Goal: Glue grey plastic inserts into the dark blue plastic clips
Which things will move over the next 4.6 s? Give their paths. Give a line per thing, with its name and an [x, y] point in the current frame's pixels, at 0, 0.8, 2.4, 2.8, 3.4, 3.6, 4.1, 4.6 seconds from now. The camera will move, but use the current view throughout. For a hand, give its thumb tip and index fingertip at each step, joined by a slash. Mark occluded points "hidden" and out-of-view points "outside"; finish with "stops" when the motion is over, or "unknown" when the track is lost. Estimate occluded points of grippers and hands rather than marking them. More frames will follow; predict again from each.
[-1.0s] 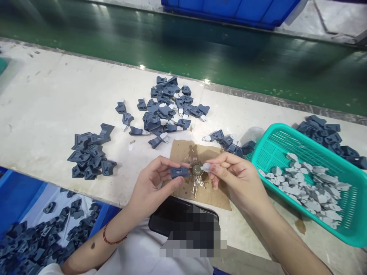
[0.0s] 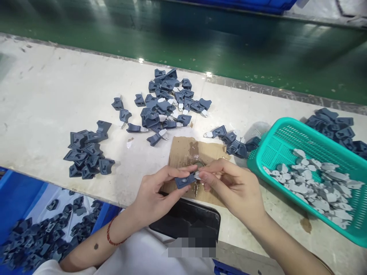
dark blue plastic clip: [185, 181] [183, 180] hidden [131, 116] stops
grey plastic insert: [197, 176] [196, 177] hidden [136, 110] stops
dark blue plastic clip: [104, 127] [104, 127] hidden [102, 129] [138, 146] [164, 164] [176, 178] [179, 178]
grey plastic insert: hidden hidden [266, 161] [282, 156] [216, 164] [212, 166] [198, 166] [203, 164]
left hand: [189, 186]/[188, 181] [188, 185]/[189, 174] [139, 125]/[132, 106] [108, 132]/[103, 120] [142, 149]/[139, 135] [170, 169]/[164, 159] [185, 185]/[171, 179] [187, 186]/[188, 174]
right hand: [199, 172]/[200, 179] [196, 179]/[198, 181] [263, 165]/[270, 166] [266, 162]/[267, 150] [219, 164]/[211, 156] [210, 166]/[210, 163] [202, 168]/[199, 170] [204, 165]/[204, 166]

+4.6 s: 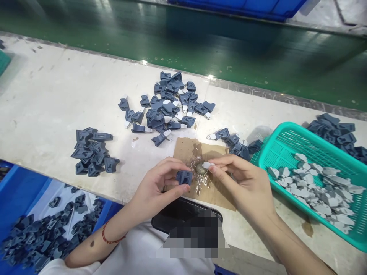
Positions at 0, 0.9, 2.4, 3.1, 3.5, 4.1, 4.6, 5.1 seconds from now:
dark blue plastic clip: [184, 177] [183, 168] [188, 176] [186, 180] [167, 175] [133, 137] hidden hidden
grey plastic insert: [206, 165] [209, 166] [200, 176] [198, 179] [174, 178] [142, 135] hidden hidden
dark blue plastic clip: [102, 137] [102, 137] [102, 137] [102, 137] [102, 137] hidden hidden [96, 132]
grey plastic insert: hidden hidden hidden hidden hidden [278, 161] [264, 155] [218, 166]
left hand: [191, 185]/[192, 174] [188, 172]/[187, 165] [193, 183]/[198, 172] [193, 184]/[196, 174] [180, 180]/[181, 179] [151, 132]/[142, 135] [125, 132]/[121, 117] [109, 133]/[109, 130]
right hand: [208, 165]/[207, 167] [214, 165]/[211, 167] [202, 176]/[202, 179] [200, 178]/[201, 186] [257, 165]/[249, 167] [274, 162]/[279, 167] [268, 161]/[262, 154] [219, 169]/[215, 167]

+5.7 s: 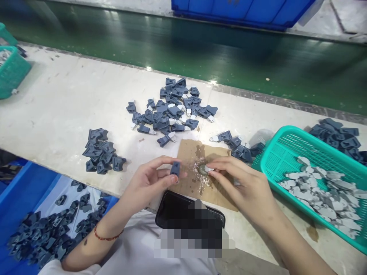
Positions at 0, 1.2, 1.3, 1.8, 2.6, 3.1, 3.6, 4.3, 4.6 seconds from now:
dark blue plastic clip: [175, 170] [189, 175] [189, 176] [189, 181] [178, 167] hidden hidden hidden hidden
grey plastic insert: [209, 168] [200, 174] [199, 175] [200, 179] [190, 163] hidden hidden hidden hidden
dark blue plastic clip: hidden hidden hidden hidden hidden hidden [96, 136] [142, 150] [172, 164]
grey plastic insert: hidden hidden hidden hidden hidden hidden [284, 147] [227, 167] [209, 168]
left hand: [180, 176]/[182, 163] [194, 182]/[194, 177] [193, 183]/[194, 178] [194, 185]/[194, 183] [182, 169]/[182, 161] [137, 126]/[135, 114] [105, 134]/[102, 127] [153, 152]/[153, 148] [181, 172]/[176, 157]
right hand: [212, 172]/[207, 171] [204, 175]/[202, 178] [203, 175]/[201, 180] [201, 181]/[200, 184] [255, 162]/[249, 164] [264, 168]/[263, 171] [281, 148]/[278, 148] [229, 161]/[227, 169] [212, 166]/[213, 174]

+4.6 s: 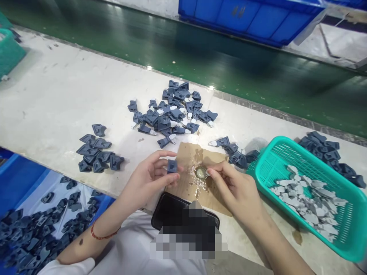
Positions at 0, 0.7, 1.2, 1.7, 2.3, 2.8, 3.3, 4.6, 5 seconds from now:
dark blue plastic clip: [172, 166] [183, 173] [185, 172] [193, 175] [196, 181] [192, 179] [189, 179] [163, 151] hidden
grey plastic insert: [208, 172] [208, 170] [214, 170] [210, 176] [208, 178] [204, 177] [200, 177] hidden hidden
left hand: [181, 174]/[177, 159] [188, 178]/[192, 170] [193, 179]/[189, 169] [195, 184]/[199, 171] [198, 188]/[204, 178] [198, 188]/[201, 170] [194, 183]/[195, 176] [172, 154]/[172, 143] [134, 124]/[123, 102]
right hand: [211, 170]/[210, 178] [209, 166]/[210, 175] [217, 163]/[212, 169] [211, 171]/[209, 175] [209, 173]/[208, 181] [204, 174]/[202, 176] [201, 179]/[201, 184] [268, 164]/[266, 166] [256, 172]/[255, 174]

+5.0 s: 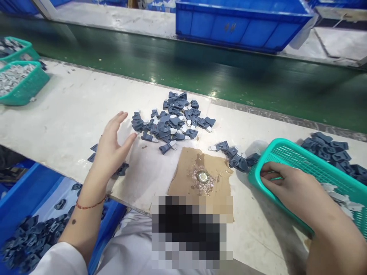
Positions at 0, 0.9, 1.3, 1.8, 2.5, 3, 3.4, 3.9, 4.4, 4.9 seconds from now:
dark blue plastic clip: [112, 139] [119, 139] [168, 167] [181, 175] [189, 179] [189, 179] [189, 181] [192, 182] [190, 181] [188, 184]
grey plastic insert: hidden [236, 178] [216, 174] [206, 174] [210, 173] [209, 174] [208, 178] [203, 179] [201, 179] [200, 182]
left hand: [139, 133]/[129, 115] [124, 136]/[118, 132] [169, 165]/[167, 157] [187, 180]/[188, 167] [194, 187]/[194, 177] [193, 186]/[192, 177] [193, 186]/[189, 183] [195, 187]/[193, 186] [197, 186]/[198, 174] [195, 187]/[195, 181]
right hand: [259, 176]/[259, 178] [239, 171]/[238, 174] [215, 175]/[216, 176] [209, 174]/[207, 179] [215, 170]/[213, 174] [211, 176]/[208, 172] [211, 177]/[208, 178] [204, 178]/[203, 180] [202, 180]/[201, 180] [200, 183]/[197, 184]

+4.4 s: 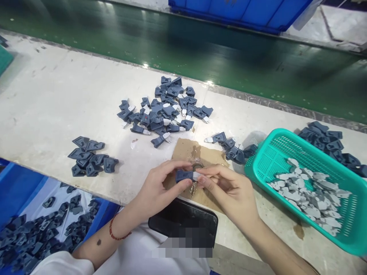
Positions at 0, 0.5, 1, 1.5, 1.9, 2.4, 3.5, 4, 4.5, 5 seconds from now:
dark blue plastic clip: [184, 176] [183, 180] [154, 170] [126, 126] stops
grey plastic insert: [197, 176] [196, 179] [164, 174] [130, 118] stops
dark blue plastic clip: [96, 145] [96, 145] [96, 145] [96, 145] [96, 145] [97, 147] [176, 181] [182, 179] stops
grey plastic insert: hidden hidden hidden hidden [279, 167] [236, 173] [202, 170] [202, 171] [202, 177] [198, 179]
left hand: [192, 181]/[193, 169] [189, 183]/[190, 176] [165, 176]/[167, 168] [136, 128]/[116, 107] [108, 139]/[100, 126] [111, 147]/[106, 142] [184, 184]/[179, 174] [188, 183]/[182, 176] [186, 174]/[192, 175] [189, 175]/[193, 175]
right hand: [198, 175]/[196, 175] [195, 179]/[192, 180] [264, 167]/[260, 168] [275, 176]/[273, 176] [275, 168]/[276, 170] [240, 169]/[232, 167] [203, 175]/[200, 173] [205, 174]/[202, 174] [205, 180]/[205, 177] [200, 182]/[200, 182]

